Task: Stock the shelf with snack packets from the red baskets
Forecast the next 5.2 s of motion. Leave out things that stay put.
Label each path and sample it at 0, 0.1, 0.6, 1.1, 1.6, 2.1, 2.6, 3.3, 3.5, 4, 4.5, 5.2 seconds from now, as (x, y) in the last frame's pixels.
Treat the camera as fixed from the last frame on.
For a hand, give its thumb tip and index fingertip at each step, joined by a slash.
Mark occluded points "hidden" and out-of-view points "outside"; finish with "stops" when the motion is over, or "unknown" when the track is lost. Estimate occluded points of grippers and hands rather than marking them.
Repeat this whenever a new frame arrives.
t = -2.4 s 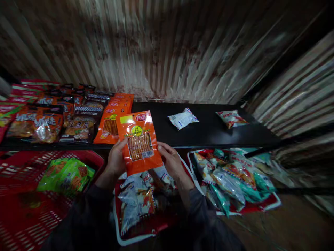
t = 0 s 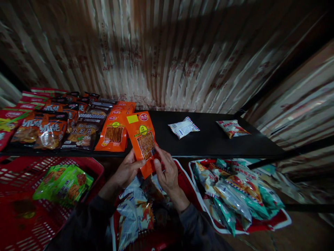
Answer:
orange snack packet with clear window: (144, 143) (142, 141) (152, 138) (159, 135) (148, 141) (146, 142) (149, 148) (142, 149) (139, 148) (120, 140) (113, 135) (112, 135)
left hand: (148, 160)/(147, 143) (147, 159)/(146, 141) (148, 159)/(151, 143) (140, 148)/(140, 145) (140, 150)/(141, 147) (138, 150)/(138, 148) (140, 151)/(140, 152) (133, 149)/(133, 153) (130, 146)/(129, 151) (109, 140)/(109, 139) (101, 138)/(102, 132) (102, 139)/(103, 133)
right hand: (157, 161)/(155, 146) (148, 168)/(151, 148) (159, 159)/(157, 147) (168, 150)/(167, 148) (158, 154)/(157, 152) (159, 154)/(158, 151) (163, 151)/(161, 149) (153, 153)/(154, 150) (149, 151)/(150, 149) (128, 139)/(130, 139) (120, 135)/(122, 135) (119, 134)/(120, 134)

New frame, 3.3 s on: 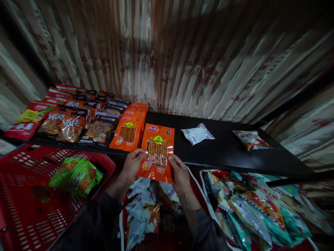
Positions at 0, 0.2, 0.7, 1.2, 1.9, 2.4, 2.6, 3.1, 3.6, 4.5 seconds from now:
orange snack packet with clear window: (157, 153) (154, 152) (134, 141) (127, 135) stops
left hand: (148, 151)/(147, 155) (146, 149)/(144, 154) (125, 140)/(124, 139) (117, 137)/(117, 132) (117, 138)/(118, 132) (120, 139)/(119, 133) (121, 139)/(120, 134) (124, 142)/(122, 134) (125, 143)/(124, 135) (130, 144)/(125, 133)
right hand: (168, 158)/(168, 155) (164, 156)/(164, 154) (144, 141)/(145, 141) (135, 136)/(136, 136) (134, 135)/(134, 135) (137, 137)/(137, 137) (137, 137)/(137, 137) (136, 136)/(137, 136) (138, 137)/(141, 132) (138, 136)/(143, 130)

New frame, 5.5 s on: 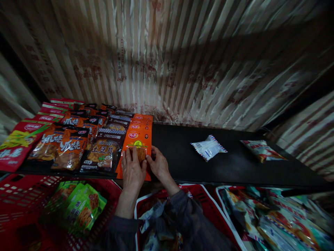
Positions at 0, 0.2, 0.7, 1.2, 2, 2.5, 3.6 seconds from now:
left hand: (141, 160)/(134, 148) (142, 160)/(136, 149) (141, 158)/(134, 149) (142, 157)/(135, 148) (143, 153)/(137, 144) (144, 150)/(139, 142) (142, 149)/(136, 142)
right hand: (148, 156)/(149, 147) (148, 156)/(149, 147) (148, 153)/(149, 145) (149, 149)/(149, 142) (149, 147)/(149, 139) (152, 141)/(150, 136) (153, 130)/(151, 127)

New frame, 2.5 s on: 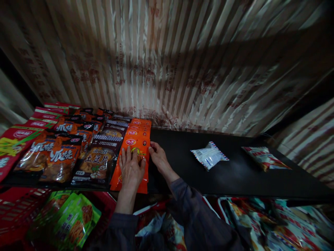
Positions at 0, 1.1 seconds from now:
right hand: (150, 148)/(148, 143) (151, 136)/(150, 133)

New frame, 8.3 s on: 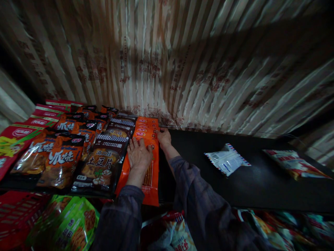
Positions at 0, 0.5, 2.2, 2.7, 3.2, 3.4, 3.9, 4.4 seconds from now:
right hand: (157, 131)/(160, 129) (162, 140)/(161, 136) unknown

